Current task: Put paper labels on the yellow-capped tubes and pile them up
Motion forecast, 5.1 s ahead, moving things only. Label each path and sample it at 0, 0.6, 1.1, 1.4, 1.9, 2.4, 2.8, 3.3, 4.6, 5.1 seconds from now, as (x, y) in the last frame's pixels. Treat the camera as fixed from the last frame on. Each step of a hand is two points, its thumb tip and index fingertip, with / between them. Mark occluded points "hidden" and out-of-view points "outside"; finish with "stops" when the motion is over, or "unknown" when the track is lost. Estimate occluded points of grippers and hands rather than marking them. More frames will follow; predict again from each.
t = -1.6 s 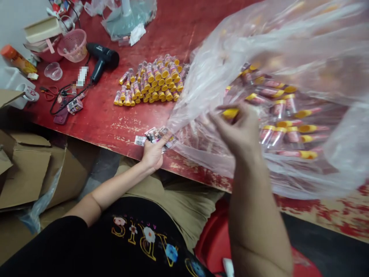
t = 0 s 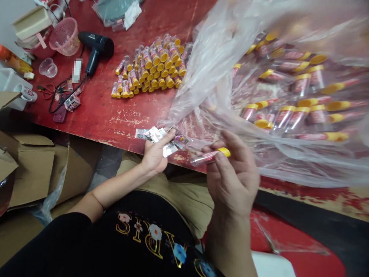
bunch of printed labels: (160, 139) (163, 142) (164, 143) (165, 144) (162, 142) (160, 143) (167, 146) (169, 144) (134, 131) (150, 127)
yellow-capped clear tube: (210, 157) (203, 158) (215, 156) (222, 166) (202, 162) (207, 160) (209, 161) (192, 156) hidden hidden
yellow-capped clear tube: hidden hidden hidden hidden hidden hidden hidden hidden (263, 32) (188, 134)
left hand: (178, 128)/(167, 122) (182, 134)/(172, 123) (183, 131)/(172, 130) (186, 131)/(170, 127) (187, 137)/(169, 126) (180, 129)/(166, 127) (187, 140)/(175, 130) (194, 148)/(180, 130) (142, 121)/(137, 124) (173, 119)/(160, 122)
right hand: (216, 151)/(221, 136) (190, 149)/(191, 154) (208, 156)/(227, 146) (218, 162)/(231, 157) (188, 152)/(186, 152) (211, 158)/(222, 147) (202, 166)/(226, 163) (191, 171)/(202, 156) (239, 54)/(229, 51) (169, 130)/(176, 131)

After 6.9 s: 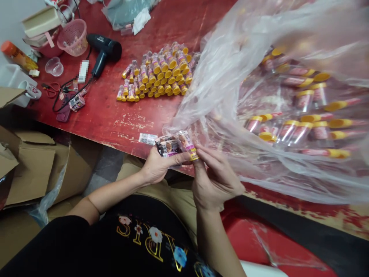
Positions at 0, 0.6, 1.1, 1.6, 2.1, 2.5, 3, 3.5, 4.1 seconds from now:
bunch of printed labels: (167, 146) (131, 133) (146, 132) (161, 134) (158, 134) (157, 136) (164, 139) (167, 140) (160, 139)
yellow-capped clear tube: (187, 145) (141, 73) hidden hidden hidden hidden hidden hidden hidden
yellow-capped clear tube: hidden hidden hidden hidden (208, 146) (228, 149) (223, 161) (203, 156) (180, 141)
left hand: (199, 160)/(184, 147) (137, 126)/(134, 126) (160, 123)/(154, 126) (186, 130)/(171, 130) (183, 128)/(168, 128) (183, 126)/(169, 131) (190, 133)/(175, 134) (196, 135)/(179, 139) (183, 136)/(172, 137)
right hand: (192, 157)/(196, 152) (132, 81)/(129, 83) unknown

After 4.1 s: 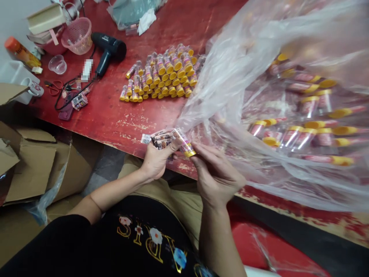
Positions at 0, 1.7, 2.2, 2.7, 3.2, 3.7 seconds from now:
bunch of printed labels: (164, 140) (158, 131) (164, 138) (165, 144) (171, 146) (174, 148)
yellow-capped clear tube: hidden (199, 145) (213, 152) (216, 162) (212, 169) (197, 155)
left hand: (188, 138)/(175, 138) (184, 123)/(170, 126) (190, 131)/(176, 132) (190, 138)/(177, 136) (202, 146)/(181, 132) (204, 152)/(186, 130)
right hand: (187, 156)/(196, 147) (180, 138)/(185, 139) (194, 139)/(194, 139) (206, 164)/(212, 150) (203, 174)/(218, 163) (197, 172)/(208, 158)

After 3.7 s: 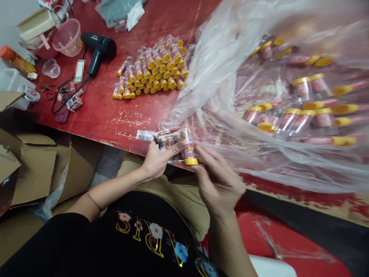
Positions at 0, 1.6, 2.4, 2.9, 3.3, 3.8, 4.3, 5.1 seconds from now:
bunch of printed labels: (166, 142) (151, 128) (159, 133) (154, 137) (162, 142) (159, 145) (148, 141) (104, 92)
yellow-capped clear tube: hidden hidden (206, 146) (194, 154) (191, 151) (179, 150) (164, 142) (111, 96)
left hand: (192, 143)/(177, 123) (164, 119)/(161, 120) (180, 125)/(168, 129) (172, 125)/(164, 129) (183, 136)/(174, 138) (179, 143)/(172, 138) (168, 142)/(158, 134) (112, 92)/(106, 91)
right hand: (191, 164)/(198, 148) (260, 53)/(275, 50) (179, 136)/(183, 134) (186, 160)/(197, 146) (195, 164)/(203, 146) (185, 163)/(187, 152) (172, 153)/(171, 148) (157, 147)/(161, 135)

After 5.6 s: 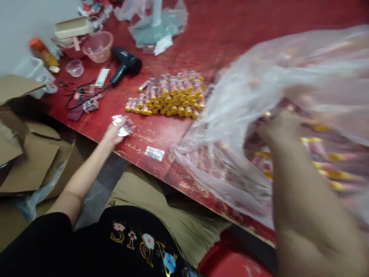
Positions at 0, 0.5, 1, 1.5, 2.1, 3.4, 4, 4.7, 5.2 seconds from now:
bunch of printed labels: (121, 125) (161, 151) (160, 152) (162, 151) (170, 162) (179, 167) (175, 167) (180, 176) (151, 150)
yellow-capped clear tube: hidden (198, 167) (208, 174) (228, 175) (225, 189) (216, 195) (214, 195) (210, 184) (164, 148)
left hand: (125, 120)/(125, 118) (179, 145)/(170, 144) (187, 151)/(173, 149) (189, 144)/(178, 144) (195, 156)/(185, 158) (209, 173)/(192, 162) (204, 172)/(190, 157) (212, 197)/(195, 174) (170, 154)/(163, 142)

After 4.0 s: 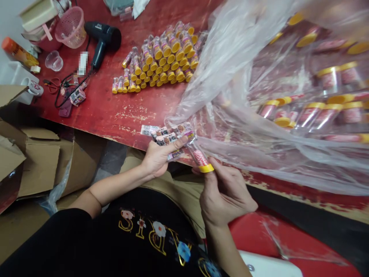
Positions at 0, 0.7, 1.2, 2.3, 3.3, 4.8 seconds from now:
bunch of printed labels: (167, 139) (172, 147) (141, 128) (109, 97) (162, 124) (159, 128)
yellow-capped clear tube: (199, 155) (193, 144) (146, 120) (112, 88) (112, 84) (112, 84)
left hand: (195, 136)/(181, 125) (204, 159)/(189, 141) (159, 126)/(153, 117) (122, 91)/(119, 93) (188, 120)/(175, 117) (179, 116)/(168, 122)
right hand: (203, 169)/(215, 160) (197, 156)/(202, 151) (174, 143)/(182, 129) (165, 134)/(162, 134) (266, 86)/(280, 85) unknown

